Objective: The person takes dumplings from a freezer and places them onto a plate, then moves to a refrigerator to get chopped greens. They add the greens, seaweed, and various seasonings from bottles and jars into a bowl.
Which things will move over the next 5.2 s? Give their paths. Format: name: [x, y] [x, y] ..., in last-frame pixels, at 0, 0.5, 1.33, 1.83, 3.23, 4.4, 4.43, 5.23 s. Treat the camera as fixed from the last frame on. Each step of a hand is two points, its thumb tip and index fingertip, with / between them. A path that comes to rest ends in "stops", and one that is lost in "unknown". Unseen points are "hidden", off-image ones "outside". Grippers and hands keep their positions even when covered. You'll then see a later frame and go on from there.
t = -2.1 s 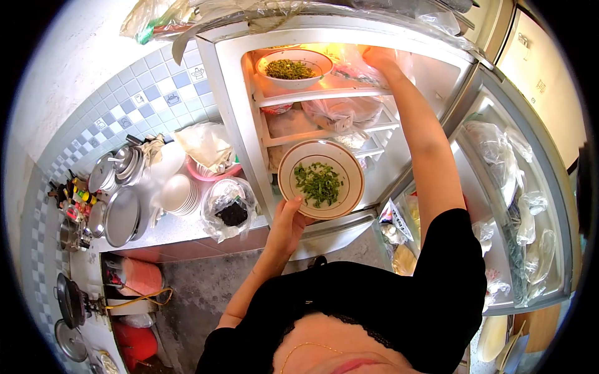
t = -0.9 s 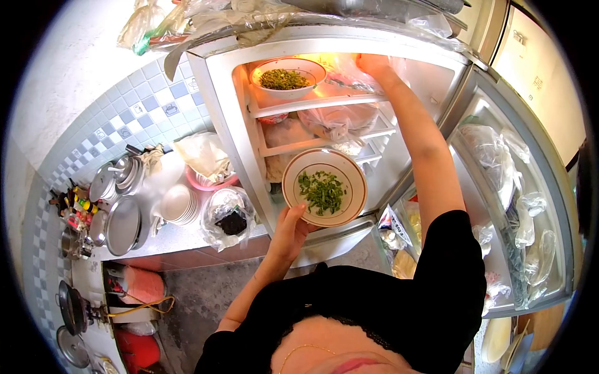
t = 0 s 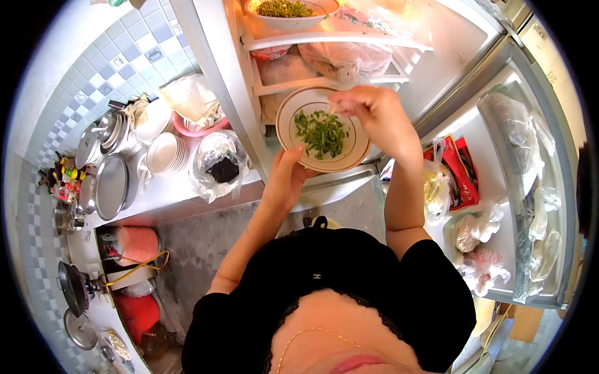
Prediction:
brown-rimmed bowl of chopped greens: [322, 129] [312, 144] [264, 202] [213, 246] [111, 188] stops
grey refrigerator door: [491, 187] [491, 187] [480, 203] [461, 207] [252, 69] stops
pinch of pale dried shrimp: [332, 107] [308, 145] [261, 205] [210, 253] [111, 188] stops
clear plastic seaweed bag: [220, 169] [220, 169] [220, 169] [220, 169] [212, 171] [230, 177] stops
piece of dark dried seaweed: [223, 170] [223, 170] [223, 170] [223, 170] [220, 170] [235, 169] stops
left hand: [298, 143]/[310, 136] [288, 160]/[300, 149] [245, 223]/[252, 203] [205, 271]/[210, 250] [105, 204]/[107, 206] [225, 171]/[223, 170] [225, 171]/[223, 170] [219, 173]/[219, 175]
right hand: [352, 93]/[341, 87] [329, 135]/[320, 130] [445, 297]/[443, 300] [472, 304]/[472, 292] [221, 175]/[222, 168] [233, 167]/[234, 165] stops

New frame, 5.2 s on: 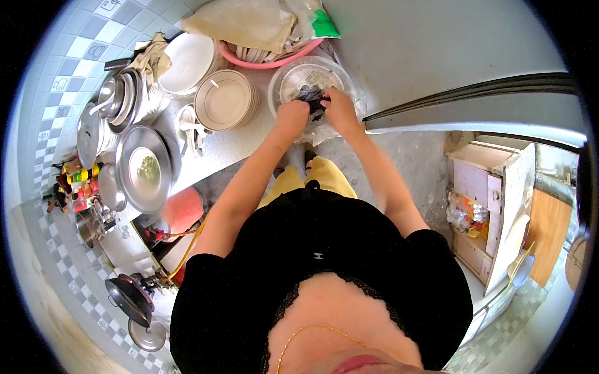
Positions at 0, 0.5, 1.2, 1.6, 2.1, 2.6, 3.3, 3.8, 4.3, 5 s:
piece of dark dried seaweed: [317, 105] [346, 101] [144, 151] [140, 171] [149, 168] stops
left hand: [303, 109]/[303, 111] [313, 115]/[308, 109] [137, 164]/[138, 158] [132, 179]/[135, 169] [137, 170]/[139, 166] [138, 173]/[139, 170] [133, 177]/[131, 174] [131, 173]/[130, 171] [128, 177]/[126, 172] [130, 178]/[125, 177]
right hand: [325, 101]/[327, 95] [351, 94]/[352, 94] [138, 156]/[138, 152] [135, 169]/[127, 172] [138, 167]/[140, 163] [137, 158]/[138, 157] [138, 161]/[137, 157] [130, 171]/[131, 170] [133, 163]/[132, 158] [131, 151]/[130, 149]

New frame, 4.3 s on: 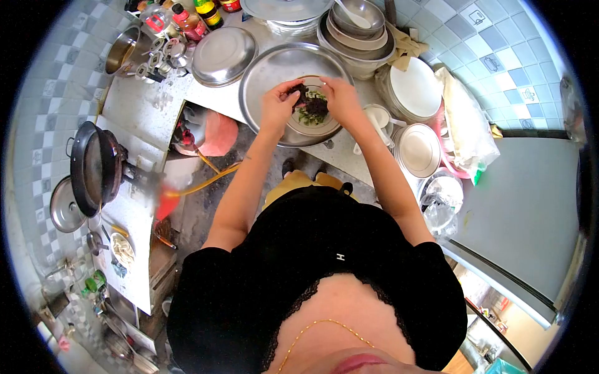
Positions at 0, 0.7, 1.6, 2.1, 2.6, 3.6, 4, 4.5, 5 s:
flip-lid jar of beige seasoning: [156, 63] [156, 63] [156, 63] [156, 63] [156, 63] [154, 72] [156, 93] [195, 94] [219, 81]
small dark-handled seasoning spoon: hidden hidden hidden hidden hidden hidden [176, 89] [204, 88] [232, 92]
left hand: [300, 87]/[298, 79] [303, 91]/[299, 83] [308, 101]/[307, 98] [288, 107]/[287, 105] [189, 103]/[185, 99] [158, 78]/[165, 79] [169, 111]/[177, 112] [204, 122]/[206, 118] [219, 109]/[221, 105]
right hand: [320, 86]/[319, 80] [337, 78]/[335, 76] [338, 105]/[330, 99] [348, 107]/[353, 93] [349, 104]/[350, 95] [274, 87]/[272, 84] [212, 86]/[209, 76] [211, 97]/[206, 83] [241, 99]/[240, 90]

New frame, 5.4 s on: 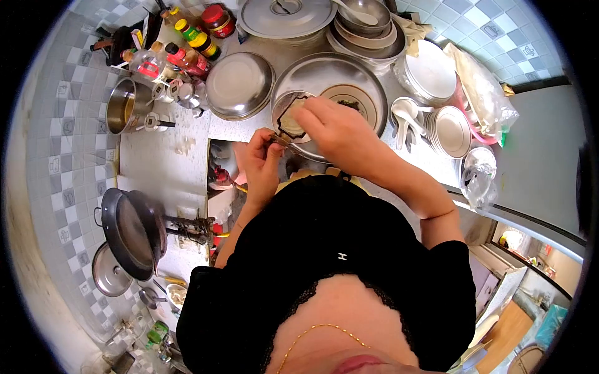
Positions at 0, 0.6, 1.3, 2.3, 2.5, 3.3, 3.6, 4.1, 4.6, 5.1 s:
flip-lid jar of beige seasoning: [294, 116] [302, 117] [287, 115] [284, 123] [288, 124] [279, 121] [261, 125] [175, 130] stops
flip-lid jar of white seasoning: [175, 89] [175, 89] [175, 89] [175, 89] [175, 89] [175, 89] [175, 89] [175, 89] [174, 90] [163, 93]
small dark-handled seasoning spoon: [300, 125] [311, 115] [368, 106] [287, 115] [293, 116] [363, 112] [259, 131] hidden hidden hidden
left hand: [278, 138]/[277, 136] [286, 139]/[283, 138] [271, 136]/[270, 136] [272, 146]/[267, 143] [273, 148]/[268, 144] [257, 141]/[258, 141] [246, 147]/[244, 146] [174, 140]/[183, 141] [180, 101]/[178, 104] [164, 101]/[172, 105]
right hand: [313, 128]/[301, 114] [329, 112]/[326, 110] [387, 120]/[382, 113] [301, 132]/[290, 122] [307, 116]/[305, 113] [377, 120]/[373, 113] [274, 131]/[262, 120] [271, 134]/[260, 112] [300, 129]/[296, 111] [310, 134]/[304, 121]

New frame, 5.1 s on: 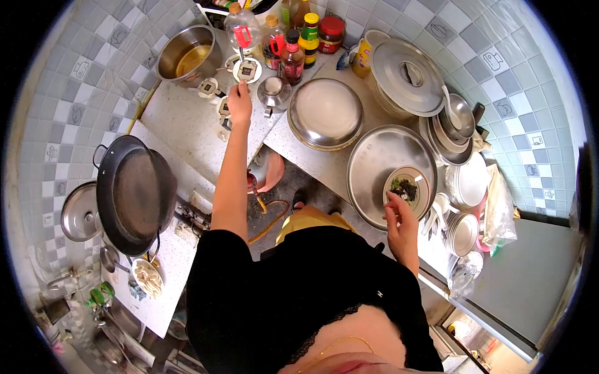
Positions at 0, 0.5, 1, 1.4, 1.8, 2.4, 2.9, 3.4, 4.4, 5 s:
flip-lid jar of white seasoning: [247, 71] [383, 192] [407, 209] [409, 216] [403, 210] [374, 192] [244, 95] [249, 80] hidden hidden
flip-lid jar of white crystals: [233, 64] [233, 64] [233, 64] [233, 64] [233, 64] [233, 64] [233, 64] [233, 64] [237, 65] [222, 70]
small pale seasoning spoon: [241, 56] [392, 178] [435, 219] [437, 225] [443, 222] [405, 204] [254, 76] [254, 66] hidden hidden
left hand: [243, 79]/[246, 87] [358, 190]/[360, 196] [380, 212]/[378, 217] [383, 219]/[378, 222] [378, 215]/[373, 219] [348, 202]/[349, 205] [240, 106]/[252, 117] [245, 84]/[248, 92] [250, 54]/[250, 55] [234, 61]/[236, 60]
right hand: [389, 207]/[390, 193] [404, 170]/[403, 158] [426, 221]/[428, 217] [438, 222]/[436, 219] [454, 222]/[445, 219] [413, 205]/[413, 197] [379, 193]/[384, 172] [370, 193]/[374, 176] [371, 195]/[371, 184] [374, 197]/[374, 188]

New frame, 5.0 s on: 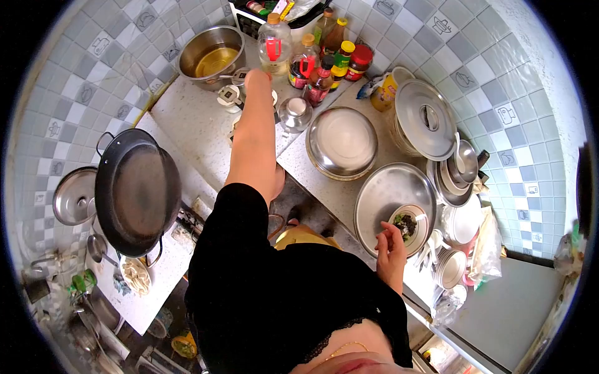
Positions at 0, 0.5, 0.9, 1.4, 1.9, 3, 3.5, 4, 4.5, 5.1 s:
flip-lid jar of white crystals: [242, 78] [248, 67] [249, 65] [251, 63] [283, 69] [383, 243] [384, 241] [382, 239] [373, 229] [368, 225]
small grey seasoning spoon: hidden hidden hidden hidden [301, 66] [413, 265] [406, 259] [418, 261] [434, 250] [396, 244]
left hand: [256, 71]/[258, 70] [257, 69]/[260, 68] [253, 68]/[261, 68] [255, 65]/[261, 70] [283, 88]/[284, 93] [368, 254]/[372, 252] [369, 251]/[370, 249] [367, 249]/[366, 247] [362, 241]/[362, 236] [351, 238]/[350, 236]
right hand: [382, 233]/[383, 224] [382, 231]/[382, 220] [383, 236]/[384, 226] [384, 241]/[385, 230] [392, 241]/[394, 229] [415, 270]/[416, 264] [411, 266]/[414, 262] [429, 268]/[427, 265] [434, 261]/[437, 259] [400, 251]/[408, 235]

